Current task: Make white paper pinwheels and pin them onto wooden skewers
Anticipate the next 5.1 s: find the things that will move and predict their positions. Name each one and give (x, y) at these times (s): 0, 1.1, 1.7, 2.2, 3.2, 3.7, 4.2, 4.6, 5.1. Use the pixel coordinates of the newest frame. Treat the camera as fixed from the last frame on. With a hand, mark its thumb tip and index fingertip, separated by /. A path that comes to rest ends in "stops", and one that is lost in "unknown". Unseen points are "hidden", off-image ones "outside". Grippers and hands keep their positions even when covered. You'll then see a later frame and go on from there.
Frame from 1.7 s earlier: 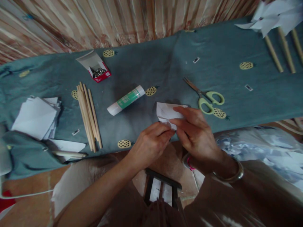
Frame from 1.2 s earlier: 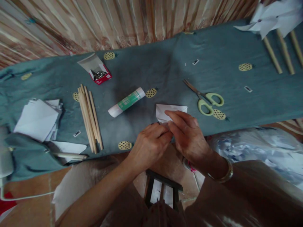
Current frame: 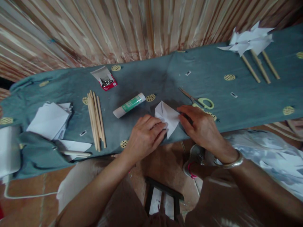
white paper pinwheel: (166, 121) (162, 121) (162, 125) (162, 125) stops
left hand: (165, 132)/(166, 126) (160, 134)/(162, 133) (160, 142)/(162, 137) (161, 142)/(164, 138) stops
right hand: (181, 116)/(175, 111) (177, 134)/(173, 127) (172, 136)/(167, 139) (167, 130)/(166, 133) (167, 128)/(164, 132) (166, 127)/(164, 132) (166, 128)/(163, 128) (166, 129)/(161, 129) (167, 134)/(159, 131)

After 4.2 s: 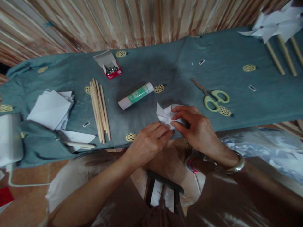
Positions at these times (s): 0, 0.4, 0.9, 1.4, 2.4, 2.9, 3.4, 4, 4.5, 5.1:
right hand: (175, 121)/(172, 122) (175, 122)/(169, 122) (176, 127)/(167, 124) (181, 125)/(171, 119) (185, 118)/(184, 109) (185, 123)/(183, 117) (198, 126)/(185, 122) (186, 133)/(181, 133) (179, 125)/(176, 127) (178, 123)/(175, 126)

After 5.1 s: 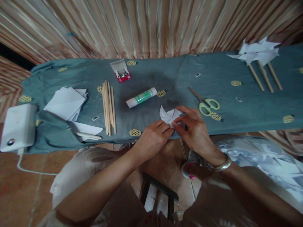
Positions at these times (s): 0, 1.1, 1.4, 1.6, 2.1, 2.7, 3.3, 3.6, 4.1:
right hand: (176, 122)/(173, 125) (175, 123)/(171, 122) (175, 124)/(170, 122) (175, 126)/(169, 123) (174, 131)/(166, 122) (179, 129)/(169, 121) (174, 128)/(165, 121) (180, 128)/(169, 120) (180, 128)/(172, 120)

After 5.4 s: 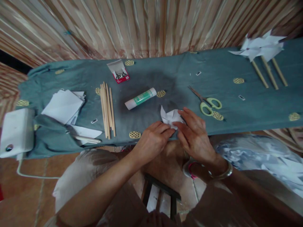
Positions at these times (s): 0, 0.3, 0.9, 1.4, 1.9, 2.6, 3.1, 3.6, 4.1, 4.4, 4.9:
white paper pinwheel: (171, 119) (171, 119) (171, 119) (171, 118) (171, 119) (171, 119) (171, 119) (171, 117) (170, 117) (170, 116) (171, 112)
left hand: (171, 135)/(174, 132) (171, 134)/(174, 132) (171, 134)/(173, 131) (171, 135)/(175, 131) (169, 134)/(176, 131) (170, 133)/(175, 129) (170, 130)/(176, 127) (161, 116)/(163, 116) (174, 121)/(172, 116) (174, 121)/(171, 113) (175, 116)/(172, 108)
right hand: (179, 130)/(173, 125) (179, 130)/(173, 125) (179, 131)/(171, 125) (179, 130)/(172, 125) (179, 131)/(172, 124) (177, 133)/(169, 125) (174, 130)/(170, 127) (177, 127)/(171, 124) (176, 130)/(169, 123) (175, 131)/(169, 121) (179, 123)/(177, 119)

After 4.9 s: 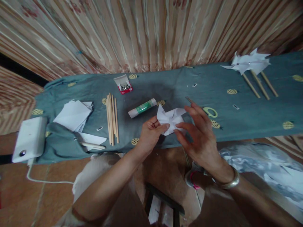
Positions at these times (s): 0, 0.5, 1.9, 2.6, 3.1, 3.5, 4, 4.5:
white paper pinwheel: (170, 120) (169, 113) stops
left hand: (174, 125)/(171, 118) (172, 116)/(171, 112) (169, 111)/(168, 113) (169, 111)/(169, 114) (171, 112)/(170, 114) (172, 112)/(171, 115) stops
right hand: (177, 131)/(176, 127) (174, 119)/(173, 121) (171, 119)/(170, 118) (170, 121)/(169, 118) (173, 117)/(172, 118) stops

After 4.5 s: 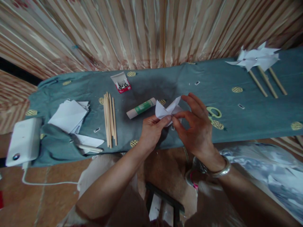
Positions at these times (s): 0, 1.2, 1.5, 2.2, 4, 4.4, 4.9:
white paper pinwheel: (169, 113) (168, 116) (171, 120) (173, 123) (92, 89) stops
left hand: (174, 116)/(172, 116) (170, 118)/(167, 122) (173, 123)/(169, 128) (174, 126)/(174, 127) (99, 89)/(99, 92) (102, 91)/(101, 95) (101, 92)/(101, 95)
right hand: (174, 117)/(174, 120) (186, 116)/(189, 102) (176, 123)/(183, 105) (170, 124)/(179, 103) (116, 82)/(117, 85) (111, 82)/(112, 76) (108, 80)/(110, 72)

